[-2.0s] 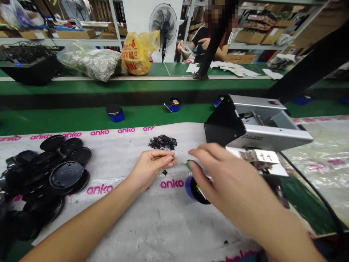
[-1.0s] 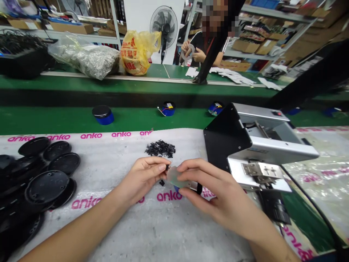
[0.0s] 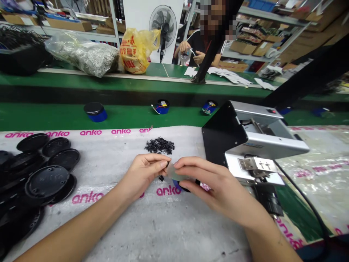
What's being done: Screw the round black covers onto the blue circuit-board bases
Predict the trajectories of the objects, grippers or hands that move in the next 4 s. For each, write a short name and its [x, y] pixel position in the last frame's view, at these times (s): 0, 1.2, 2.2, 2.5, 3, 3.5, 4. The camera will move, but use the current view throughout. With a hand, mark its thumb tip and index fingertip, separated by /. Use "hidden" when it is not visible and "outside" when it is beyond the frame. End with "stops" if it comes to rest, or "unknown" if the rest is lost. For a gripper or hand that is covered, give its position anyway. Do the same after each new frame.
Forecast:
round circuit board: [176, 172] [181, 168] [199, 186] [196, 186] [185, 183] stops
left hand: [171, 162]/[172, 160] [176, 160]/[173, 154] [175, 170]/[177, 163] [184, 175]/[185, 165] [176, 173]/[182, 169] [181, 179]/[185, 167] [184, 180]/[184, 167]
right hand: [185, 179]/[174, 172] [189, 175]/[178, 160] [197, 195]/[201, 179] [197, 194]/[196, 176] [196, 194]/[182, 182] [195, 194]/[179, 183] [194, 190]/[184, 178]

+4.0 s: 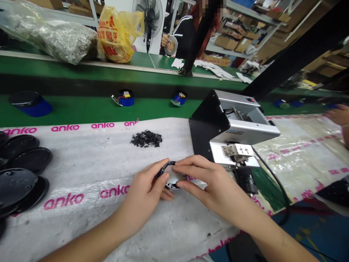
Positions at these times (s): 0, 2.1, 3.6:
blue round base: [170, 176] [158, 181] [169, 182]
round black cover: hidden [165, 209] [197, 186]
left hand: [171, 171]/[171, 159] [176, 171]/[176, 163] [176, 180]/[171, 176]
right hand: [181, 180]/[171, 170] [180, 222]/[152, 218] [187, 200]/[197, 171]

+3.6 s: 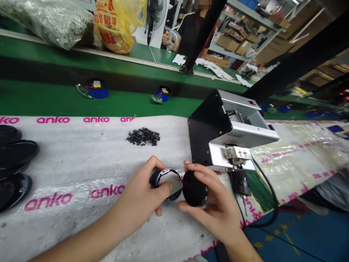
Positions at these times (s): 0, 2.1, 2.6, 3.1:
round black cover: [195, 188] [171, 185] [170, 184] [173, 183]
left hand: [173, 181]/[168, 176] [181, 186]/[176, 178] [192, 185]/[169, 167] [191, 183]/[173, 169]
right hand: [183, 202]/[196, 174] [223, 190]/[222, 165] [254, 157]/[242, 153] unknown

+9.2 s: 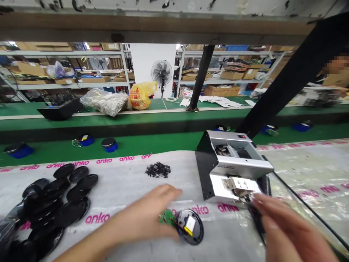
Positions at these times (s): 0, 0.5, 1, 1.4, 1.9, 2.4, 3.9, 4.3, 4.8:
blue round base: [189, 226] [186, 217] [184, 209] [184, 209] [184, 209] [184, 209] [184, 215] [183, 219] [183, 213]
round circuit board: [168, 218] [178, 219] [188, 221] [181, 209] [175, 211] [173, 211] [191, 213] [181, 211] [178, 213]
small black plastic piece: hidden hidden [160, 200] [169, 205] [169, 215] [169, 214] hidden hidden hidden
left hand: [175, 221]/[180, 193] [146, 172]/[148, 174] [160, 192]/[158, 190] [167, 203]/[167, 204] [168, 214]/[170, 213] [169, 213]/[171, 212] [188, 234]/[188, 201] [183, 233]/[193, 206] [186, 206]/[187, 192]

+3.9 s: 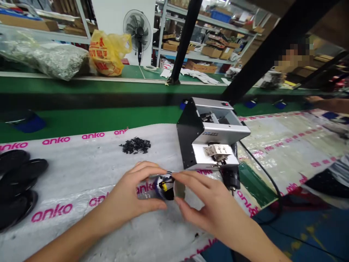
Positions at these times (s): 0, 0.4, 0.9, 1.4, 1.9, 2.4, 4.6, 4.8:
round circuit board: [179, 190] [177, 189] [171, 191] [159, 185] [161, 184] [160, 184] hidden [161, 189]
round black cover: hidden hidden hidden hidden hidden hidden [132, 182] [188, 189]
left hand: [170, 205]/[170, 173] [165, 204]/[175, 177] [167, 178]/[168, 164] [151, 177]/[158, 169] [156, 176]/[162, 171] [155, 178]/[162, 172] unknown
right hand: [178, 194]/[170, 176] [177, 190]/[175, 176] [174, 197]/[171, 181] [163, 192]/[156, 181] [165, 191]/[155, 183] [163, 192]/[161, 181] [133, 195]/[108, 170] [187, 199]/[174, 178]

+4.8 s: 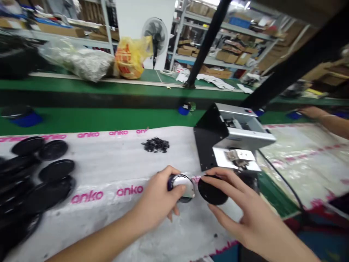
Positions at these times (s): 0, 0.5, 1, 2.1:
blue round base: [181, 188] [182, 190] [182, 190] [173, 188]
round black cover: [213, 189] [200, 194] [206, 199] [182, 190]
left hand: [187, 185]/[185, 180] [188, 187]/[180, 181] [189, 185]/[180, 181] [176, 186]/[181, 180]
right hand: [211, 199]/[199, 178] [195, 210]/[195, 182] [201, 213]/[211, 184] [185, 208]/[178, 178]

